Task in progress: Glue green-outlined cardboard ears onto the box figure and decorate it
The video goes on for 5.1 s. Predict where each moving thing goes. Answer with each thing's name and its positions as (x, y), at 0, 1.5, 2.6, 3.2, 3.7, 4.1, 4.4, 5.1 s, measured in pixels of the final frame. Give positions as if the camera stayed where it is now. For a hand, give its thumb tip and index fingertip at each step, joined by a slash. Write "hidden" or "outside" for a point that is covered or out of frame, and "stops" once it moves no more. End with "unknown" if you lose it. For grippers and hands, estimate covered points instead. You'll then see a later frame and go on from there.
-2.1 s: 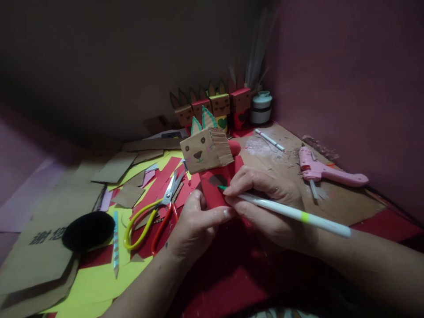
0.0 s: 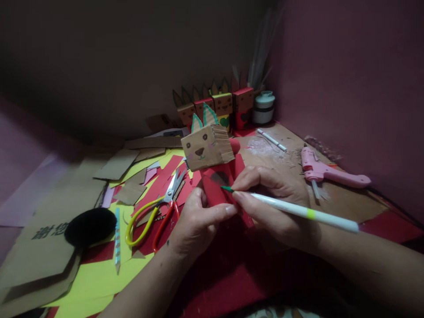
left hand: (245, 206)/(237, 185) (243, 203)/(234, 180) (239, 204)/(231, 193) (240, 202)/(233, 192) (240, 203)/(232, 189) (241, 203)/(232, 184) stops

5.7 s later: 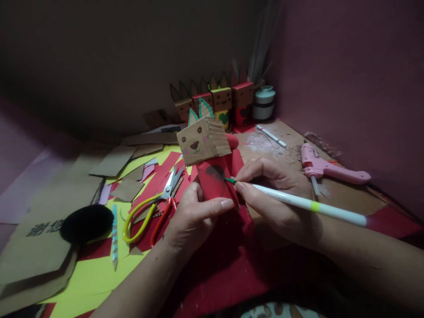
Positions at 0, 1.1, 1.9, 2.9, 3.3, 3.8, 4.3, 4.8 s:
left hand: (240, 199)/(234, 184) (239, 199)/(228, 190) (238, 198)/(230, 189) (241, 201)/(230, 193) (240, 201)/(231, 193) (240, 202)/(230, 190) (240, 201)/(232, 178) (240, 202)/(232, 186)
right hand: (239, 187)/(242, 192) (240, 191)/(242, 200) (238, 190)/(243, 196) (239, 187)/(244, 192) (239, 188)/(243, 195) (241, 187)/(243, 195) (239, 190)/(240, 201) (239, 189)/(238, 191)

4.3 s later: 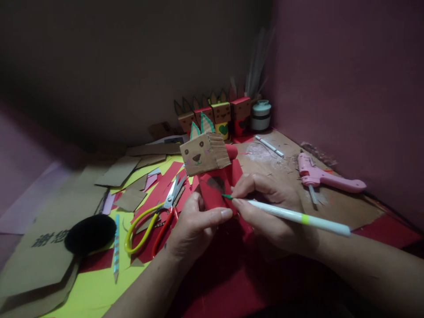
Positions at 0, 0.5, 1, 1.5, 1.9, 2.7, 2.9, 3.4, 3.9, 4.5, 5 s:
white marker with green tip: (286, 214) (288, 215) (291, 217) (290, 218) (287, 215) (292, 218) (291, 217) (292, 218) stops
left hand: (239, 210)/(232, 188) (239, 211)/(232, 195) (240, 213)/(230, 195) (240, 212)/(231, 196) (242, 213)/(230, 200) (243, 214)/(232, 190) (241, 215)/(232, 190) (241, 213)/(233, 188) stops
right hand: (238, 200)/(239, 210) (238, 199)/(237, 200) (239, 202)/(239, 207) (237, 200)/(238, 206) (236, 194)/(238, 196) (237, 198)/(240, 200) (237, 197)/(240, 199) (237, 196)/(241, 200) (239, 196)/(242, 200) (237, 197)/(240, 202) (240, 197)/(244, 201)

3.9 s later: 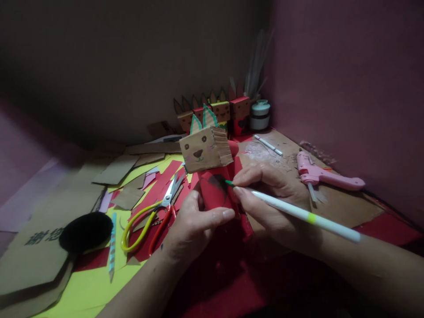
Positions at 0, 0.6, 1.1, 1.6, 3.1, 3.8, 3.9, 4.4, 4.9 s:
white marker with green tip: (292, 210) (291, 212) (292, 212) (289, 215) (291, 225) (286, 233) (292, 228) (290, 234) (291, 226)
right hand: (237, 190)/(240, 195) (235, 192)/(238, 196) (238, 192)/(242, 195) (234, 194)/(236, 194) (234, 202)/(235, 205) (232, 205)/(230, 208) (235, 200)/(234, 203) (232, 205)/(232, 210) (234, 200)/(233, 202)

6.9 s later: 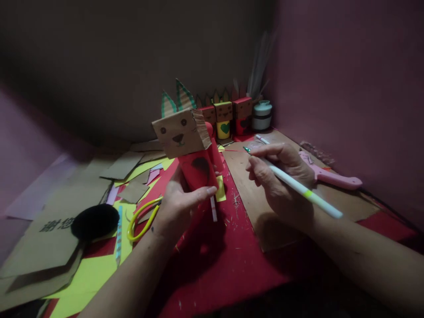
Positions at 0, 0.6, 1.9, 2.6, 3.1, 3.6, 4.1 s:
cardboard box figure with red body and green-outlined ears: (192, 152) (224, 141) (246, 154) stops
white marker with green tip: (291, 183) (321, 154) (299, 160) (275, 193) (257, 182) (257, 184) (255, 192)
small white marker cap: hidden hidden (198, 192) (195, 191) (213, 192) (215, 194) (221, 202)
left hand: (220, 185)/(206, 165) (238, 174)/(227, 153) (254, 173)/(243, 154) (201, 182)/(199, 177) (217, 191)/(213, 198) (221, 196)/(217, 201) (224, 204)/(220, 210)
right hand: (249, 162)/(251, 160) (283, 130)/(280, 130) (270, 148)/(274, 130) (239, 190)/(238, 184) (239, 179)/(241, 184) (237, 182)/(240, 187) (233, 190)/(239, 198)

